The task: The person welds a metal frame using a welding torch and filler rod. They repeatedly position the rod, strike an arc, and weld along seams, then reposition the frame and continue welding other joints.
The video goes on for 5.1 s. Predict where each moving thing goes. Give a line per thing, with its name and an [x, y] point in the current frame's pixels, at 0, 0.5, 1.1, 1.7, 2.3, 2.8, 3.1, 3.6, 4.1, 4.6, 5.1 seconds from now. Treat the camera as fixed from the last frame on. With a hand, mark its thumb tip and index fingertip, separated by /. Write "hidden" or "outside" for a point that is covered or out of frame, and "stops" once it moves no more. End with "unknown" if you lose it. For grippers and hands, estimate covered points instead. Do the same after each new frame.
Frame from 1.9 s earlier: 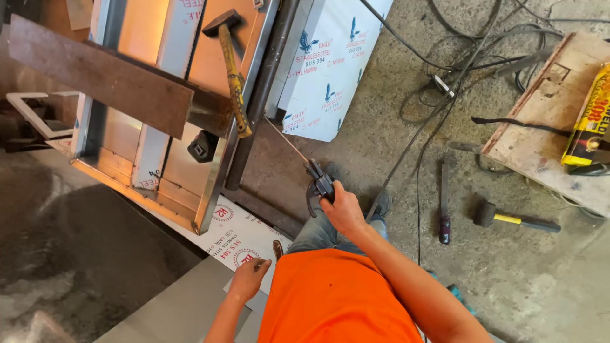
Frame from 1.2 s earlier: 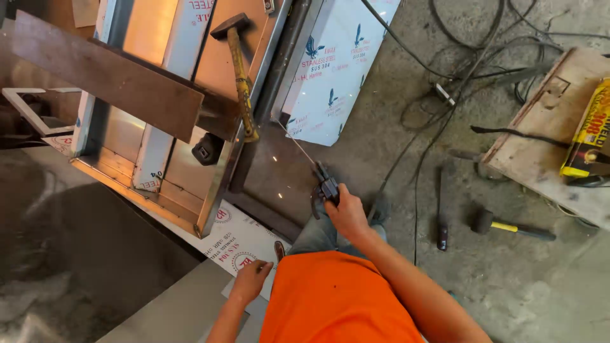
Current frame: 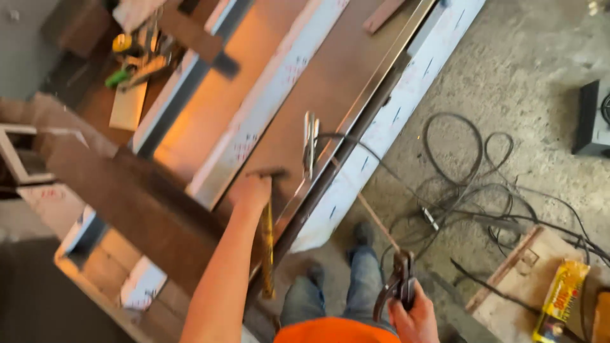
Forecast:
black electrode holder: [404, 284] [399, 262] [400, 269] [383, 284] [370, 288] [387, 301] [393, 320] [378, 313] [376, 306] [403, 289] [362, 290]
thin welding rod: [366, 205] [364, 183] [367, 186] [347, 196] [334, 201] [357, 210] [365, 226] [349, 218] [345, 214] [374, 199] [333, 201]
hammer with worn yellow handle: [268, 233] [271, 199] outside [246, 52] [249, 53] [283, 28] [287, 33] [290, 54] [266, 77] [236, 49] [285, 33]
left hand: [268, 175]/[258, 179] [273, 161]/[274, 168] [248, 33]/[245, 41] [269, 138]/[256, 134] [280, 140]/[265, 134] [286, 140]/[276, 98] [287, 130]/[277, 122] [276, 127]/[264, 129] [271, 164]/[254, 148] [268, 119]/[261, 115] [282, 116]/[269, 124]
right hand: [395, 291]/[396, 289] [386, 275]/[388, 271] [385, 284]/[388, 276] [370, 297]/[374, 276] [360, 303]/[367, 273] [373, 311]/[375, 303] [380, 330]/[382, 322] [363, 323]/[375, 298] [363, 319]/[372, 289] [382, 299]/[384, 293] [351, 305]/[359, 281]

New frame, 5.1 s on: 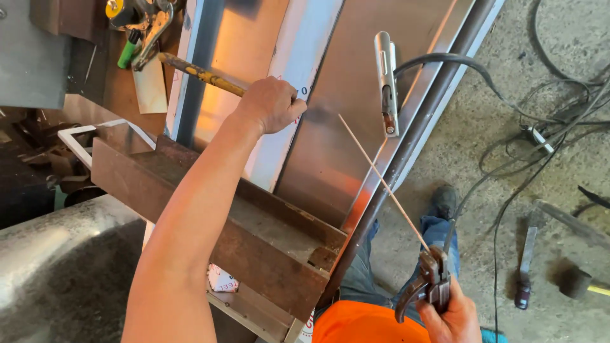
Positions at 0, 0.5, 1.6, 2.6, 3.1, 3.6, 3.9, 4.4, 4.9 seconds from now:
black electrode holder: [435, 283] [420, 289] [394, 277] [399, 276] [471, 252] [408, 299] [431, 305] [400, 278] [399, 274]
thin welding rod: [383, 182] [369, 182] [342, 165] [343, 165] [412, 124] [355, 187] [371, 184] [344, 165] [341, 163]
left hand: [300, 104]/[288, 116] [301, 100]/[290, 114] [307, 107]/[294, 117] [307, 109]/[294, 119] [309, 104]/[299, 109] stops
right hand: [425, 301]/[429, 273] [415, 311]/[422, 282] [386, 295]/[394, 277] [408, 291]/[403, 274] [442, 279]/[442, 283] [402, 313]/[407, 295] [422, 315]/[430, 295] [393, 299]/[413, 265] [393, 293]/[411, 260]

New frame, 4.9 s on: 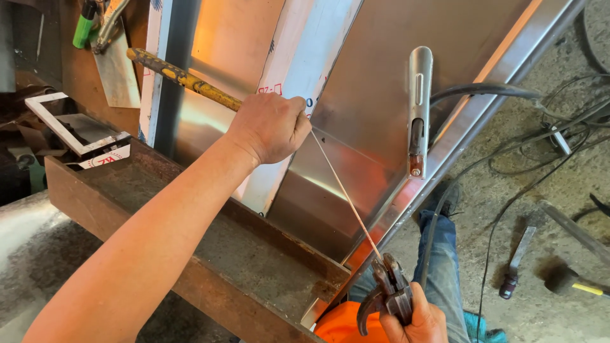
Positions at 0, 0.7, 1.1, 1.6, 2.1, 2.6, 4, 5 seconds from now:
black electrode holder: [396, 293] [401, 290] [489, 273] [552, 312] [604, 321] [604, 302] outside outside
thin welding rod: [345, 192] [348, 191] [345, 177] [345, 177] [345, 177] [345, 177] [345, 177] [375, 94]
hammer with worn yellow handle: [211, 91] [208, 92] [203, 84] [212, 86] [223, 143] [246, 163] stops
left hand: [304, 116]/[293, 121] [304, 114]/[292, 120] [305, 103]/[294, 108] [304, 99]/[292, 106] [297, 163]/[290, 151] [311, 158]/[300, 145] [354, 174]/[365, 99] [353, 74]/[350, 80]
right hand: [389, 312]/[409, 279] [393, 310]/[410, 281] [454, 295]/[451, 285] [507, 319]/[509, 311] [556, 326]/[559, 336] [562, 306]/[572, 311] outside outside

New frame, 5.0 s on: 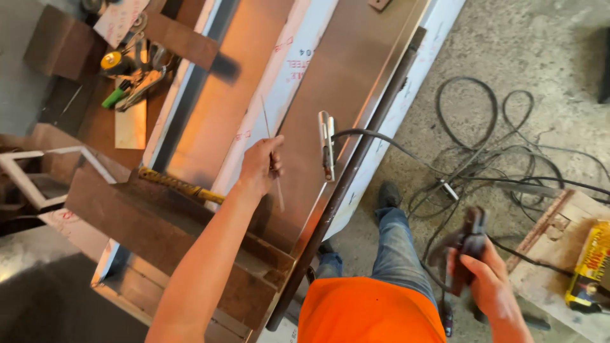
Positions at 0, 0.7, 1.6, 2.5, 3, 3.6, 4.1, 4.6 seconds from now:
black electrode holder: [469, 250] [432, 226] [441, 240] [447, 247] [447, 246] [448, 240] [441, 241] [446, 238]
thin welding rod: [272, 152] hidden [322, 192] [499, 213] [442, 176] [407, 151] [397, 167] [400, 187]
left hand: [279, 139]/[279, 143] [340, 162]/[329, 167] [308, 181]/[298, 177] [385, 129]/[410, 162] [410, 137]/[429, 165] [429, 196]/[418, 169] [432, 200]/[427, 183] [431, 200]/[428, 189]
right hand: [459, 255]/[462, 238] [422, 233]/[420, 225] [427, 250]/[431, 237] [471, 228]/[431, 232] [470, 225]/[431, 231] [459, 233]/[440, 226] [453, 232]/[432, 223] [445, 234]/[437, 224]

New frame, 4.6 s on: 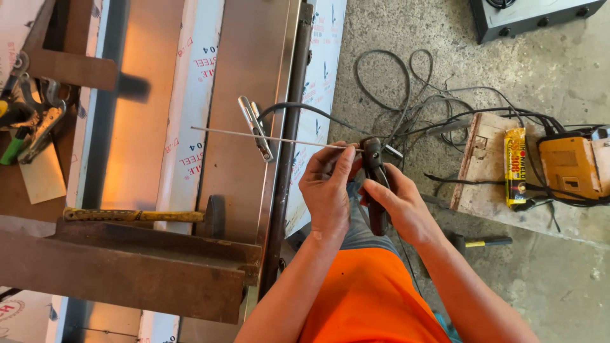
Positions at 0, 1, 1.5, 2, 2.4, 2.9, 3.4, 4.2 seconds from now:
black electrode holder: [376, 184] [383, 134] [367, 151] [366, 146] [364, 145] [390, 139] [377, 158] [379, 160]
thin welding rod: [275, 139] [349, 79] [306, 95] [315, 100] [312, 96] [349, 92] [263, 124] [268, 108]
left hand: [347, 153]/[342, 145] [346, 209]/[334, 202] [333, 115]/[338, 113] [336, 114]/[338, 112] [335, 116]/[335, 113] [290, 164]/[296, 166] [335, 123]/[333, 110] [341, 122]/[333, 108]
right hand: [372, 181]/[366, 175] [361, 138]/[384, 136] [350, 181]/[372, 136] [353, 176]/[369, 133] [351, 176]/[367, 132] [365, 150]/[387, 141] [400, 150]/[351, 156] [405, 140]/[351, 158]

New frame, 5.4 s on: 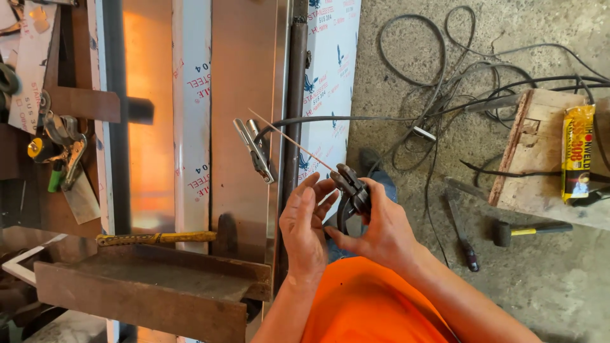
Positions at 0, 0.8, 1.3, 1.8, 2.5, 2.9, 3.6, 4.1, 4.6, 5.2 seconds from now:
black electrode holder: [355, 193] [384, 147] [371, 140] [383, 138] [398, 135] [390, 131] [388, 131] [403, 128] [407, 129] [397, 137]
thin welding rod: [292, 141] [343, 93] [337, 89] [341, 83] [360, 76] [347, 76] [348, 78] [363, 65] [367, 74] [356, 76]
hammer with worn yellow handle: [167, 238] [167, 238] [167, 238] [167, 238] [157, 235] [174, 229] [135, 215] [106, 210] [138, 220] [161, 188]
left hand: [304, 191]/[317, 176] [255, 227]/[270, 227] [254, 242]/[265, 241] [252, 237]/[262, 236] [216, 242]/[211, 231] [221, 235]/[225, 217] [197, 172]/[164, 163] [173, 132]/[155, 134] [199, 145]/[191, 156] [221, 169]/[214, 168]
right hand: [332, 232]/[361, 180] [358, 157]/[385, 150] [345, 150]/[373, 146] [354, 148]/[380, 140] [372, 139]/[394, 138] [363, 142]/[386, 134] [357, 142]/[383, 140] [372, 137]/[398, 133] [379, 137]/[401, 134] [372, 156]/[404, 129]

